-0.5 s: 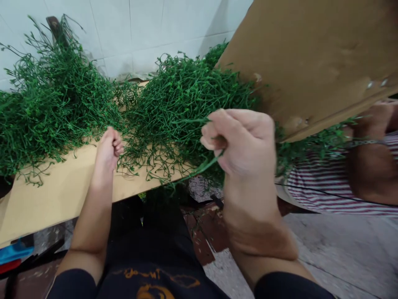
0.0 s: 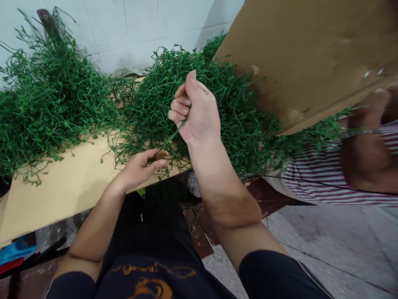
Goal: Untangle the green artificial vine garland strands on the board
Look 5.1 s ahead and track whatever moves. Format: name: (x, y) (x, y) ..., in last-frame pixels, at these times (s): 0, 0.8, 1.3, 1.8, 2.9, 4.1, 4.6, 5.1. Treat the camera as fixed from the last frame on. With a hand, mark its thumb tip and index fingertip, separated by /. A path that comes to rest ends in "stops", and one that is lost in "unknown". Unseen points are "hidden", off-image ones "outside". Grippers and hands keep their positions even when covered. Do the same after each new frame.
single green artificial vine strand: (172, 137) (138, 143) (142, 138) (126, 138) (119, 145) hidden hidden hidden
small tangled clump of green vine: hidden hidden hidden hidden hidden (108, 120) (93, 72) (72, 141)
left hand: (166, 157)/(164, 155) (140, 143)/(133, 139) (143, 146)/(137, 161) (135, 137)/(129, 155) (133, 142)/(127, 130) (45, 243)/(48, 241) (50, 231)/(57, 223) (69, 152)/(85, 152)
right hand: (196, 56)/(184, 95) (137, 149)/(147, 151) (146, 120)/(168, 131) (124, 108)/(132, 120) (120, 90)/(111, 116) (110, 139)/(106, 121) (88, 57)/(84, 53) (80, 158)/(73, 153)

